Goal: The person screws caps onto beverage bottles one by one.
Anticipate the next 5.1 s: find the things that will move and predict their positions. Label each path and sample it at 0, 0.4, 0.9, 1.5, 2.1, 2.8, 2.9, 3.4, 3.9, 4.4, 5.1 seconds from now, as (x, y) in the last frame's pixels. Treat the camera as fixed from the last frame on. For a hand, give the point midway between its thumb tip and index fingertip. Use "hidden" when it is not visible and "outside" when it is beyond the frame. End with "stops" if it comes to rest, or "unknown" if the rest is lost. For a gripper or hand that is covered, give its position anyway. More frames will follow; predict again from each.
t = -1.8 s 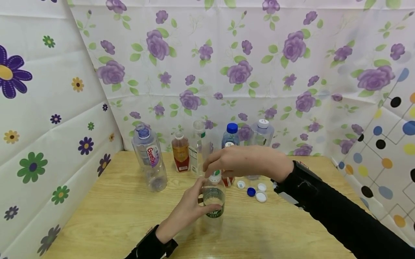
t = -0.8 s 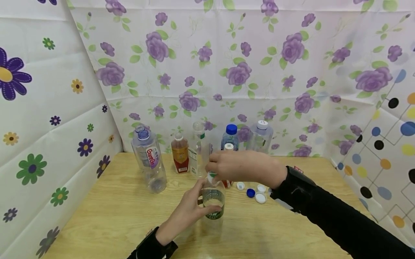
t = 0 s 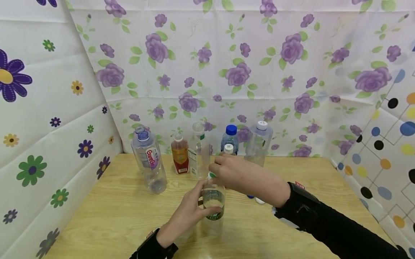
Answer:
clear bottle with green label: (214, 201) (211, 201) (210, 201) (212, 189) (218, 177) (223, 174) stops
white cap with green logo: (213, 176) (214, 175) (214, 175) (214, 164) (220, 152) stops
left hand: (216, 191) (215, 191) (215, 192) (214, 179) (217, 169) (206, 171) (197, 170) (141, 159) (145, 158) (147, 159) (153, 159)
right hand: (211, 178) (214, 176) (232, 192) (234, 205) (236, 206) (237, 208) (238, 208) (237, 210) (238, 211) (236, 213) (236, 215)

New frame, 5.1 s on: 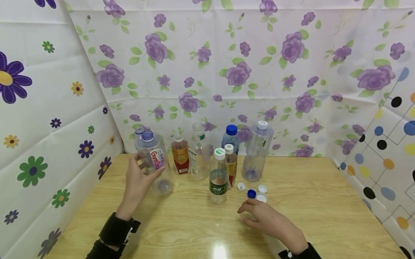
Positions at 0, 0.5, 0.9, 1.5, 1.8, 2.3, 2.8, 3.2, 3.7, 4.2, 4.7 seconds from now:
large clear Ganten bottle: (156, 163) (175, 172) (196, 188) (223, 202) (227, 204) (227, 206) stops
left hand: (153, 159) (172, 168) (192, 180) (218, 193) (224, 195) (224, 198) stops
right hand: (236, 215) (236, 216) (236, 217) (239, 216) (239, 216) (240, 215) (244, 208) (255, 188) (257, 188) (257, 192) (252, 184)

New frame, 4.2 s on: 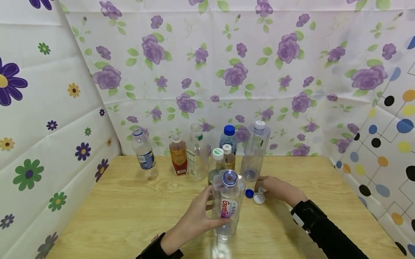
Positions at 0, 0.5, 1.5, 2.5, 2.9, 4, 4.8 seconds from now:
white cap with red logo: (261, 189) (256, 183) (248, 166) (229, 175) (229, 176) (229, 180) (229, 180)
right hand: (256, 191) (250, 184) (237, 163) (229, 179) (228, 182) (229, 180) (225, 181)

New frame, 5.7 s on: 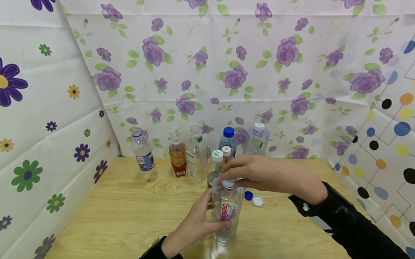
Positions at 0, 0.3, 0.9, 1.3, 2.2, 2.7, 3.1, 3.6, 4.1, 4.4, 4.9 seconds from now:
large clear Ganten bottle: (227, 209) (228, 209) (228, 209) (227, 208) (228, 205) (226, 209) (221, 205) (193, 178) (190, 173) stops
white cap with red logo: (228, 183) (229, 183) (229, 184) (228, 183) (229, 184) (227, 184) (224, 177) (188, 150) stops
left hand: (224, 200) (224, 200) (224, 201) (224, 200) (225, 201) (224, 201) (219, 196) (190, 174) stops
right hand: (226, 183) (226, 183) (225, 184) (224, 184) (225, 183) (224, 184) (226, 177) (236, 182) (237, 195) stops

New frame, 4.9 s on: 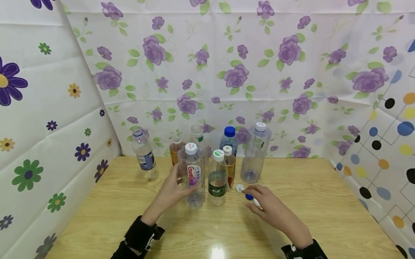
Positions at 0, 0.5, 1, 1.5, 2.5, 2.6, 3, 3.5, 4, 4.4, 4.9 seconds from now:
small clear bottle with blue label: (145, 155) (145, 155) (145, 155) (149, 157) (185, 196) (197, 200) (226, 205) stops
left hand: (189, 173) (140, 150) (141, 151) (148, 152) (187, 193) (198, 198) (225, 203) (226, 202) stops

